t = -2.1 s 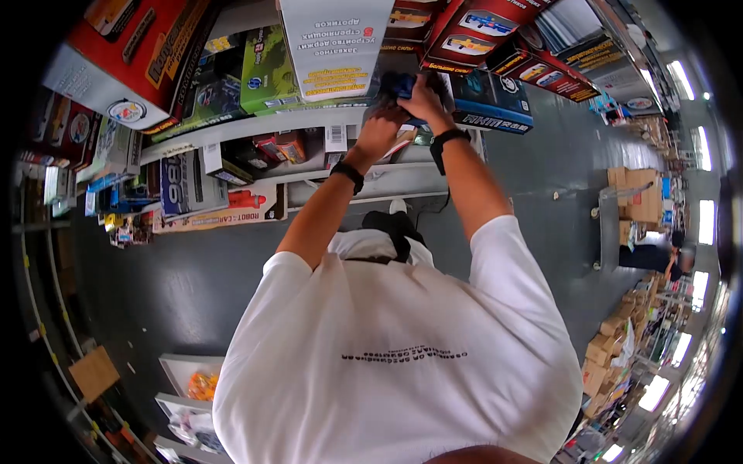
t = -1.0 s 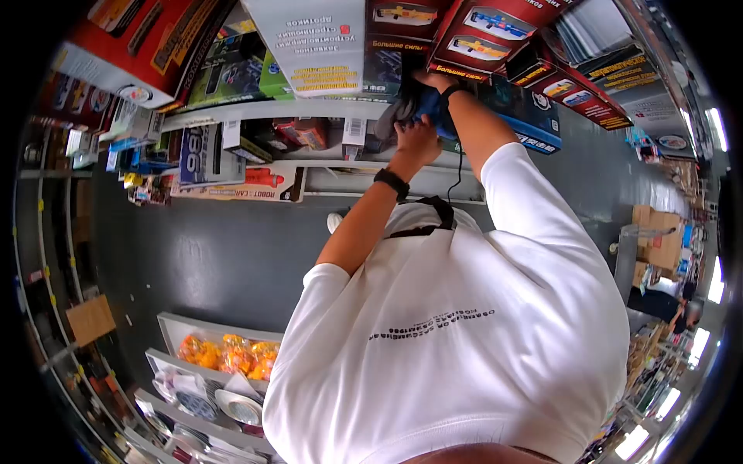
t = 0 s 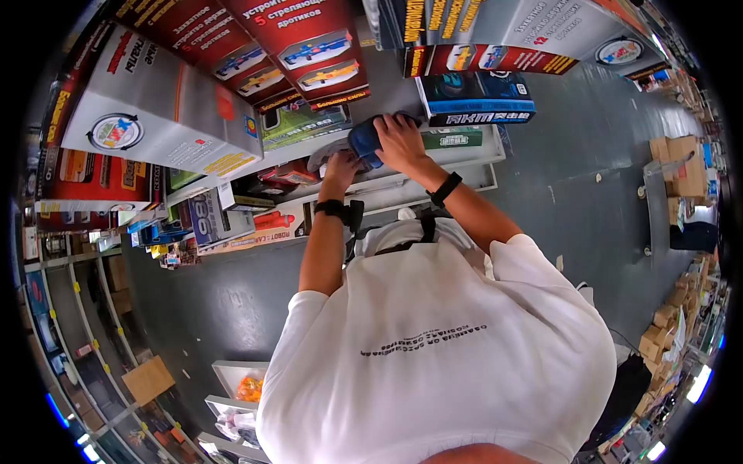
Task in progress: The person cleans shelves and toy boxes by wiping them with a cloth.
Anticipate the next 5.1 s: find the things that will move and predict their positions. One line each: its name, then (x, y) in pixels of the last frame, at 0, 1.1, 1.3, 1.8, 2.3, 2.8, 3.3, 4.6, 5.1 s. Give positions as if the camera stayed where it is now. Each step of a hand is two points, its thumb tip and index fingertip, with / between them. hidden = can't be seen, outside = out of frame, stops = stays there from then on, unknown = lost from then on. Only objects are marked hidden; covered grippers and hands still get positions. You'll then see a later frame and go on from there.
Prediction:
blue and gray cloth: (362, 142) (315, 160) (300, 177) (254, 143) (286, 96) (266, 91) (249, 97) (379, 130) (377, 130)
left hand: (363, 164)/(372, 159) (318, 182)/(310, 158) (291, 185)/(279, 162) (275, 164)/(266, 141) (246, 167)/(226, 142) (241, 164)/(226, 143) (243, 169)/(227, 147) (246, 155)/(233, 144) (244, 155)/(231, 146)
right hand: (380, 149)/(380, 123) (341, 136)/(367, 114) (321, 162)/(331, 155) (256, 148)/(271, 128) (280, 114)/(291, 95) (259, 123)/(268, 100) (253, 125)/(258, 108) (360, 150)/(373, 141) (349, 148)/(367, 139)

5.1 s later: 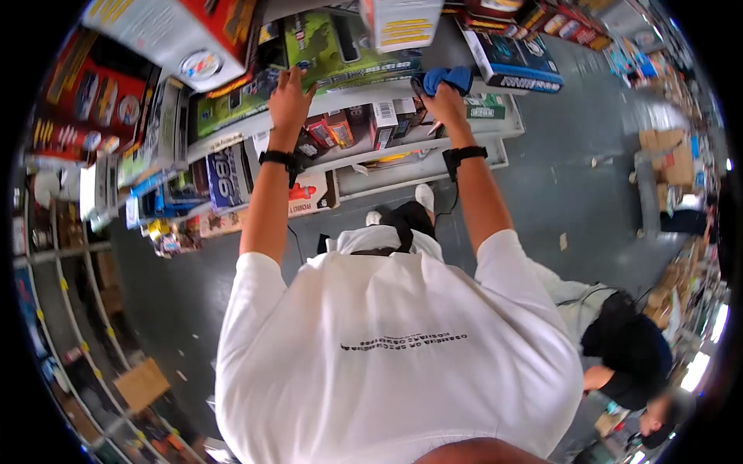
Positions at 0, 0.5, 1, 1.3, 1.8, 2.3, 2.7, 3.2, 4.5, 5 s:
blue and gray cloth: (446, 81) (395, 76) (380, 86) (334, 103) (288, 114) (247, 123) (282, 114) (300, 112) (358, 99) (408, 96)
left hand: (314, 85)/(301, 73) (300, 91)/(285, 79) (279, 135)/(269, 113) (289, 136)/(274, 111) (280, 178)/(272, 153) (211, 169)/(199, 145) (212, 165)/(194, 142) (219, 166)/(194, 143) (241, 147)/(250, 137) (314, 93)/(316, 70)
right hand: (419, 94)/(433, 89) (372, 101)/(386, 94) (353, 109)/(364, 104) (326, 129)/(331, 127) (273, 139)/(283, 131) (233, 144)/(249, 137) (257, 129)/(278, 124) (276, 125)/(299, 122) (342, 108)/(361, 103) (388, 106)/(403, 101)

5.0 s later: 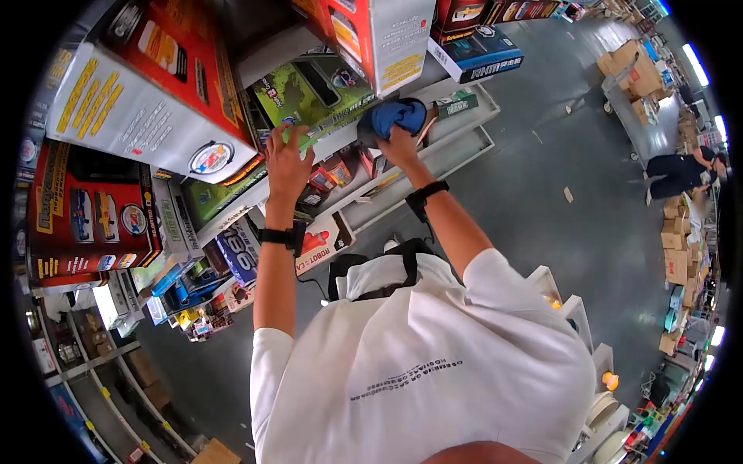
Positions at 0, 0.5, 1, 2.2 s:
blue and gray cloth: (392, 119) (439, 89) (442, 89) (495, 60)
light green toy gun box: (313, 96) (314, 98) (321, 93) (371, 80)
left hand: (310, 147)/(305, 125) (306, 140)/(292, 114) (308, 144)/(294, 121) (403, 124)/(387, 106)
right hand: (378, 135)/(389, 126) (414, 96)/(429, 96) (415, 101)/(430, 101) (484, 85)/(490, 79)

